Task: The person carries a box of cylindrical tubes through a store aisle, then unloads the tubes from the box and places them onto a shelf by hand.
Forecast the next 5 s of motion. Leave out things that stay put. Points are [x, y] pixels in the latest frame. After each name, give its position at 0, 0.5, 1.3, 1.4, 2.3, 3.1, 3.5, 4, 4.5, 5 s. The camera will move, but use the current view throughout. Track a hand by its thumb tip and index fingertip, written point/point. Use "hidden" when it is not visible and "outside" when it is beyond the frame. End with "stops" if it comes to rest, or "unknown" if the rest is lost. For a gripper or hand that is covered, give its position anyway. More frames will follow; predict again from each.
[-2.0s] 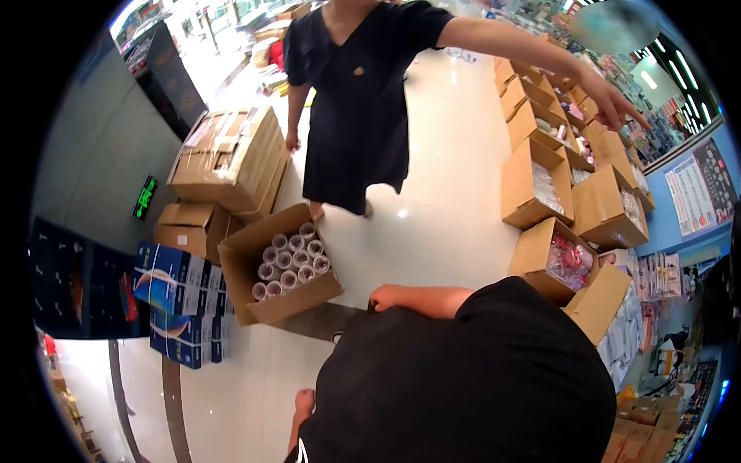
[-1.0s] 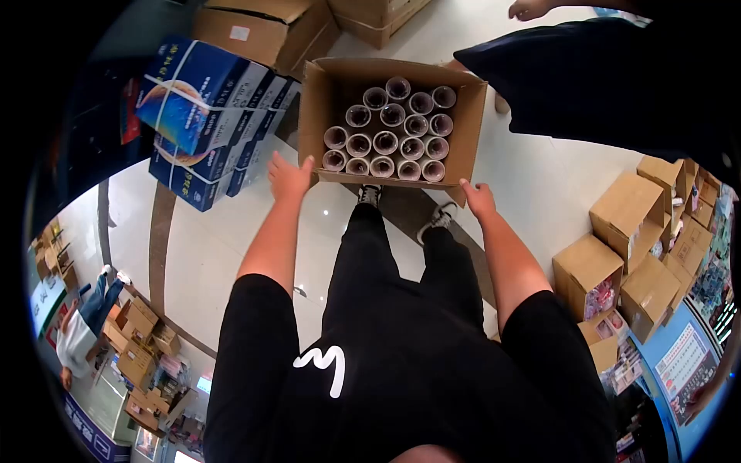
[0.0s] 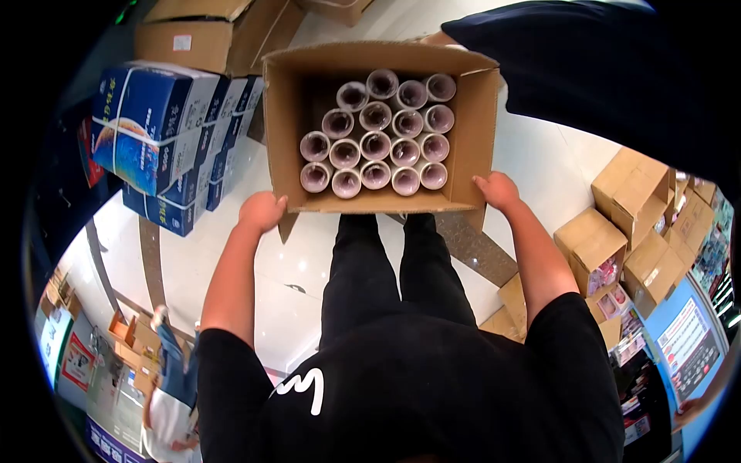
open cardboard box of tubes: [380, 130] [438, 239] [510, 369] [507, 375] [445, 413] [436, 428] [430, 433] [436, 433] [441, 433] [451, 436]
left hand: [285, 200]/[271, 210] [292, 289]/[267, 287] [512, 389]/[511, 382] [526, 387]/[530, 378] [500, 417]/[510, 409] [476, 428]/[483, 423] [464, 434]/[469, 430] [461, 433]/[466, 429] stops
right hand: [476, 180]/[486, 188] [496, 330]/[497, 338] [460, 418]/[448, 419] [454, 421]/[442, 421] [400, 430]/[390, 427] [410, 447]/[403, 445] [403, 442]/[397, 440] [411, 443]/[406, 442] unknown

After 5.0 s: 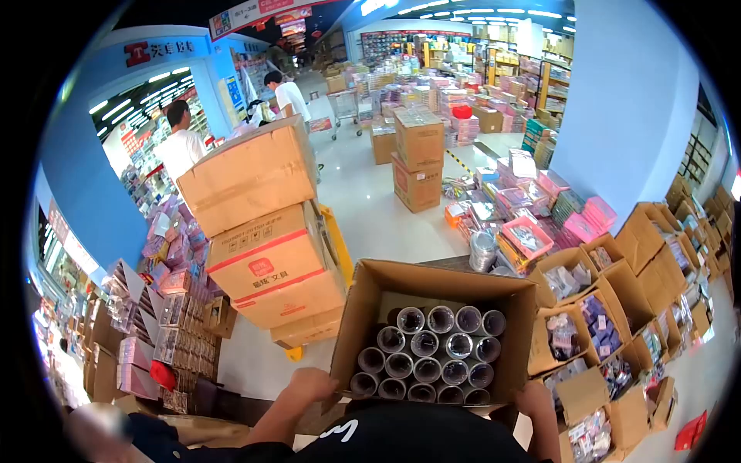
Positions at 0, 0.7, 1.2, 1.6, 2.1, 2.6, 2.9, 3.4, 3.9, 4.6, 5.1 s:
open cardboard box of tubes: [433, 336] [422, 208] [398, 157] [370, 143] [351, 127] [336, 111] [329, 108] [325, 103] [313, 96] [303, 96] [307, 94]
left hand: [337, 383]/[323, 388] [366, 247]/[354, 258] [365, 187]/[357, 197] [346, 169]/[340, 177] [329, 146]/[324, 152] [318, 124]/[315, 129] [311, 120]/[307, 124] [309, 113]/[305, 116] [302, 105]/[300, 108] [292, 104]/[289, 106] [290, 99]/[288, 102]
right hand: [513, 391]/[524, 395] [489, 234]/[501, 240] [449, 162]/[458, 165] [415, 140]/[423, 142] [388, 123]/[395, 125] [367, 108]/[372, 109] [357, 107]/[362, 107] [347, 98]/[351, 99] [332, 91]/[336, 91] [319, 91]/[321, 92] [318, 92]/[320, 93]

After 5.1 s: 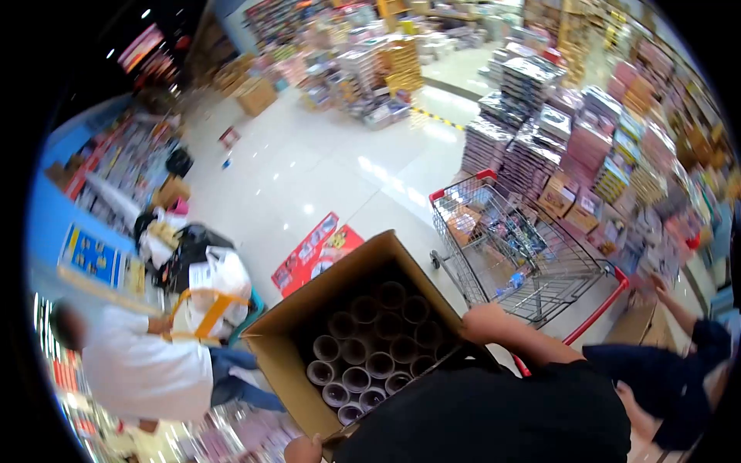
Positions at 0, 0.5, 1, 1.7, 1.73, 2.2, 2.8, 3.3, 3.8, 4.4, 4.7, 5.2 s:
open cardboard box of tubes: [359, 338] [329, 243] [279, 180] [281, 122] [282, 118] [280, 99] [266, 90] [260, 81] [252, 78] [251, 70] [254, 66] [262, 59]
left hand: [317, 435]/[313, 446] [261, 308]/[248, 316] [230, 241]/[221, 252] [241, 161]/[235, 171] [242, 156]/[235, 166] [244, 133]/[238, 141] [241, 118]/[236, 124] [239, 102]/[235, 107] [235, 97]/[231, 102] [234, 85]/[231, 90] [236, 81]/[233, 85] [244, 73]/[243, 77]
right hand: [465, 331]/[474, 330] [405, 274]/[416, 281] [333, 182]/[344, 186] [312, 123]/[319, 127] [313, 119]/[319, 123] [309, 94]/[314, 96] [289, 78]/[294, 79] [284, 69]/[289, 69] [272, 67]/[276, 67] [267, 62]/[270, 62] [267, 60]/[270, 60] [269, 55]/[271, 55]

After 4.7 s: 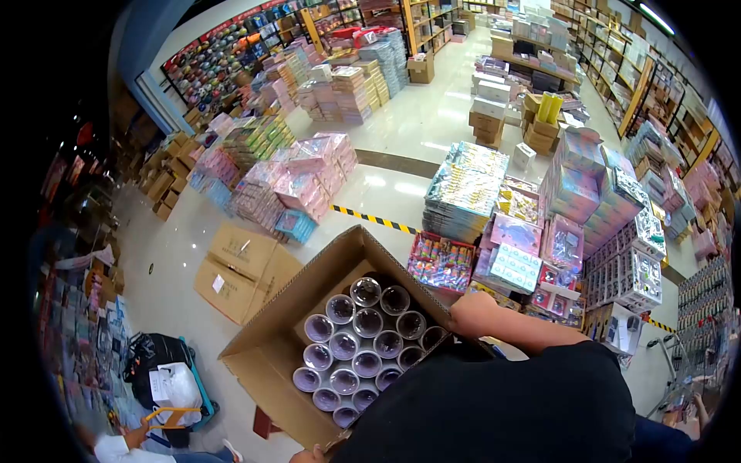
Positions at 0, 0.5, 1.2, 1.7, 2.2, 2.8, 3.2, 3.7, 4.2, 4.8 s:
open cardboard box of tubes: [345, 338] [300, 231] [314, 117] [349, 83] [384, 55] [406, 37] [427, 29] [443, 24] [455, 20] [461, 15]
left hand: [316, 447]/[315, 458] [250, 309]/[249, 321] [265, 152]/[256, 161] [303, 102]/[295, 107] [341, 67]/[334, 71] [374, 45]/[368, 48] [398, 34]/[393, 37] [418, 27]/[414, 29] [433, 21]/[429, 23] [444, 16]/[440, 18]
right hand: [452, 322]/[463, 322] [376, 241]/[392, 244] [359, 127]/[370, 132] [369, 94]/[374, 100] [403, 62]/[408, 66] [422, 40]/[426, 42] [444, 34]/[448, 37] [458, 28]/[461, 29] [469, 23]/[472, 24] [475, 18]/[478, 19]

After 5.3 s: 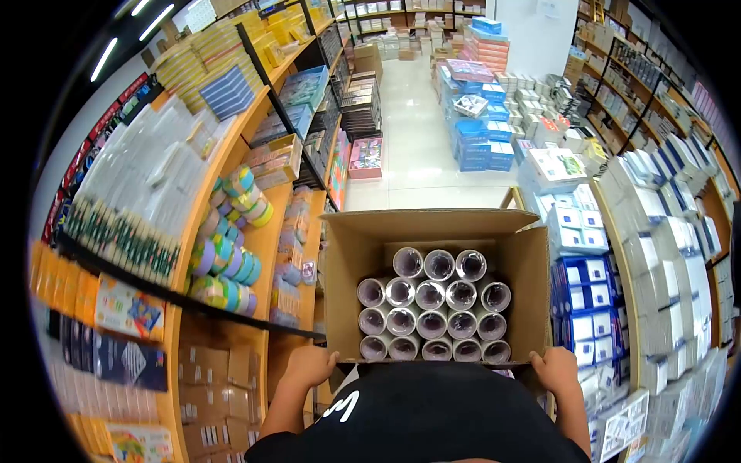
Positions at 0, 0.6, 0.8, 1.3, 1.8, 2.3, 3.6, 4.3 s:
open cardboard box of tubes: [435, 289] [409, 126] [399, 103] [396, 69] [397, 45] [396, 34] [397, 24] [391, 25]
left hand: [337, 355]/[321, 364] [345, 163]/[333, 175] [345, 128]/[334, 138] [353, 83]/[344, 88] [364, 53]/[358, 57] [367, 40]/[363, 43] [379, 27]/[376, 29] [378, 28]/[378, 29]
right hand: [532, 351]/[545, 362] [481, 143]/[496, 151] [457, 113]/[470, 120] [437, 71]/[445, 75] [430, 46]/[437, 49] [420, 33]/[425, 35] [415, 22]/[420, 23] [411, 22]/[414, 22]

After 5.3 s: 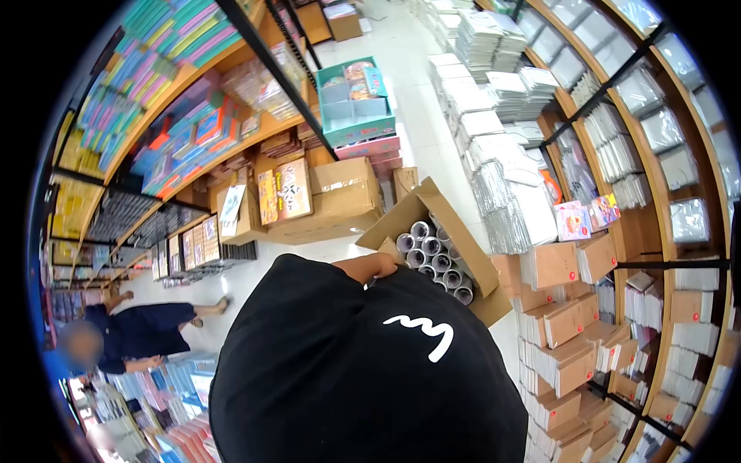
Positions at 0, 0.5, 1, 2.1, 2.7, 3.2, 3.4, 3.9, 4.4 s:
open cardboard box of tubes: [438, 252] [438, 252] [438, 252] [438, 252] [448, 241] [457, 232] [482, 213] [534, 166] [506, 55]
left hand: [395, 268]/[388, 270] [376, 274]/[367, 276] [349, 251]/[344, 248] [354, 272]/[350, 269] [384, 233]/[371, 231] [391, 227]/[379, 224] [390, 215]/[375, 213] [376, 190]/[349, 193] [394, 89]/[366, 104]
right hand: [487, 365]/[483, 377] [489, 351]/[487, 360] [432, 368]/[429, 373] [453, 330]/[460, 334] [447, 328]/[449, 337] [469, 334]/[469, 339] [506, 345]/[504, 346] [607, 310]/[603, 315] [616, 177]/[617, 189]

